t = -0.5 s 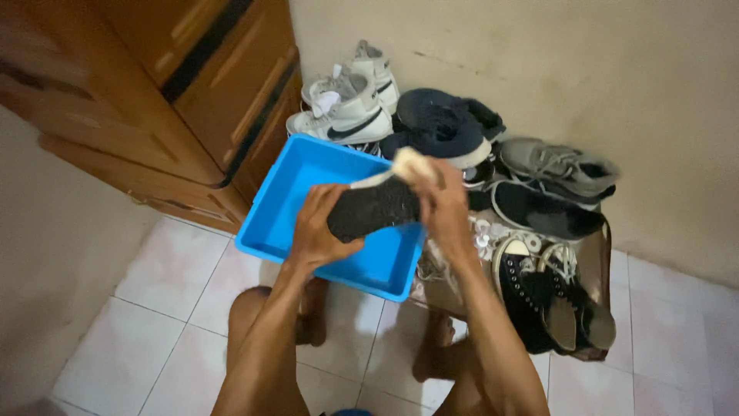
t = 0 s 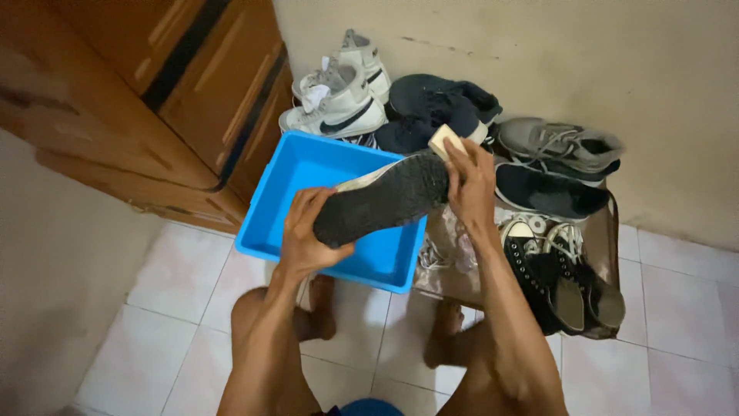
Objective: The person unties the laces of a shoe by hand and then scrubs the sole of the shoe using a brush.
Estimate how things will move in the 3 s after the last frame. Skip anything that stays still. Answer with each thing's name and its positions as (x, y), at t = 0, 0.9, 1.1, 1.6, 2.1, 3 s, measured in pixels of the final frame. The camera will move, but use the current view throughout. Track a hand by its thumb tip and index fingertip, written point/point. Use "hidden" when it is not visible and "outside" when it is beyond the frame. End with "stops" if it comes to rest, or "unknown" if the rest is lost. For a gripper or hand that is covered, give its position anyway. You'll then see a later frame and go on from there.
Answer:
sneaker with black sole: (381, 199) (379, 201) (359, 179) (327, 174) (330, 176) (390, 199)
small wooden scrub brush: (448, 144) (434, 182) (474, 174) (377, 215) (385, 210) (368, 212)
left hand: (347, 236)/(334, 189) (348, 234)/(337, 189) (331, 218)/(309, 176) (311, 218)/(285, 176) (316, 216)/(293, 176) (358, 237)/(348, 198)
right hand: (452, 155)/(451, 139) (422, 196)/(450, 162) (462, 161)/(464, 156) (379, 228)/(385, 212) (387, 222)/(388, 202) (366, 231)/(373, 213)

